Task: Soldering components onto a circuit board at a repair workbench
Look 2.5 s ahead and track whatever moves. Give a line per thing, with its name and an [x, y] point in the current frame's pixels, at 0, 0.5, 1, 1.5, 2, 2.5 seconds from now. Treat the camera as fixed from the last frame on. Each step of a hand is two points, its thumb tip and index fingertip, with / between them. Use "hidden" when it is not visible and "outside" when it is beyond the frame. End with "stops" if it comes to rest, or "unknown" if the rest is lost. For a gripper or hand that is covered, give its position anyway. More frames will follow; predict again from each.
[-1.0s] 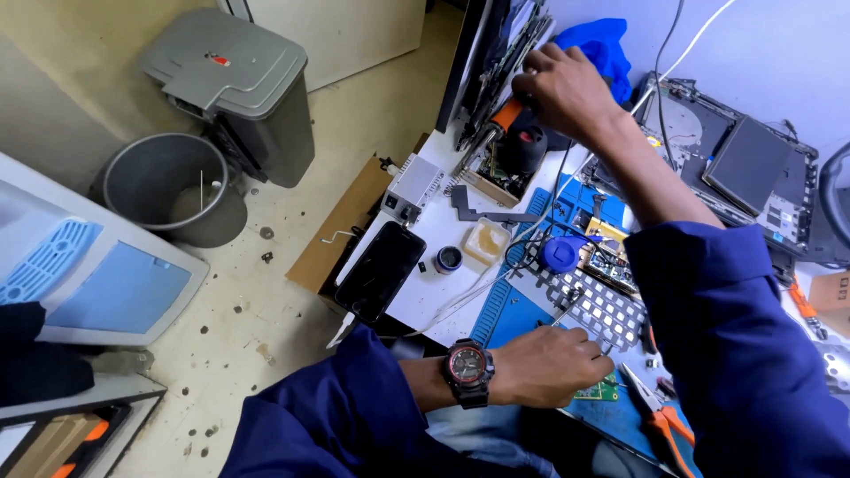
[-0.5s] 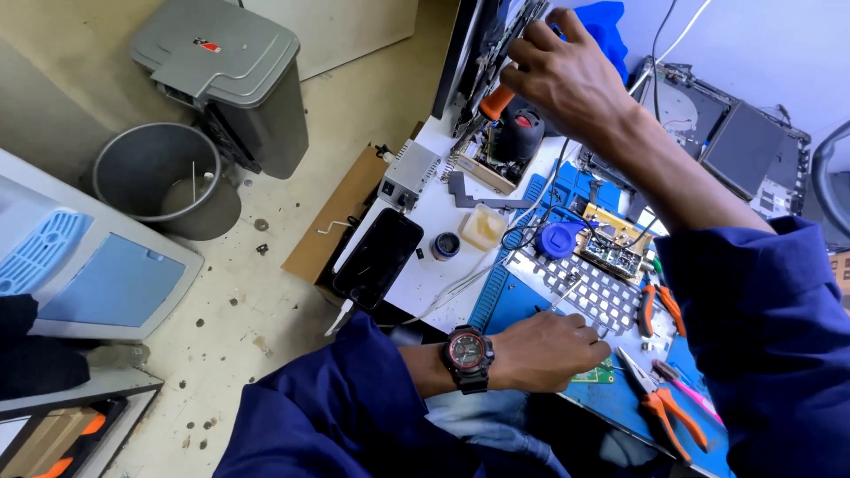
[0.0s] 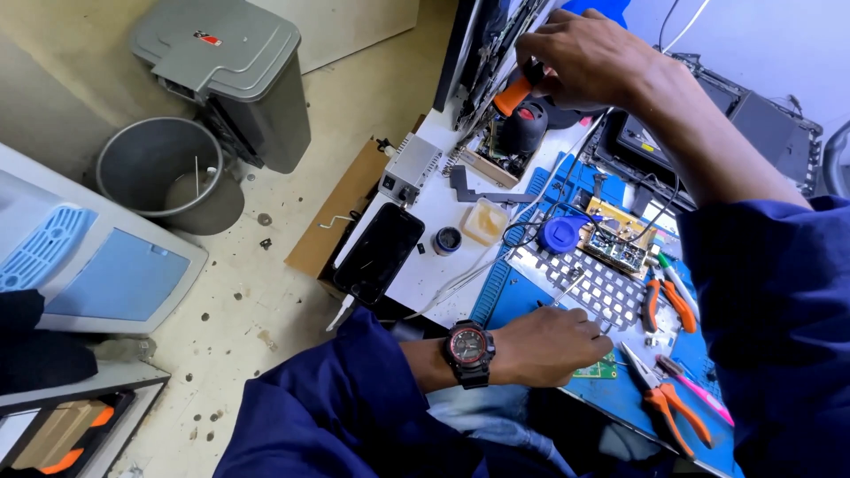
orange-handled soldering iron: [511, 96] [511, 103] [513, 102] [527, 108] stops
left hand: [573, 349]/[584, 352] [572, 348]/[587, 349] [569, 346]/[583, 351] [581, 353]/[590, 354] [618, 335]/[617, 332] [637, 351]/[631, 351]
right hand: [543, 93]/[523, 69] [523, 84]/[526, 88] [514, 76]/[524, 71] [697, 226]/[700, 201] [782, 352]/[787, 337] [662, 320]/[690, 289]

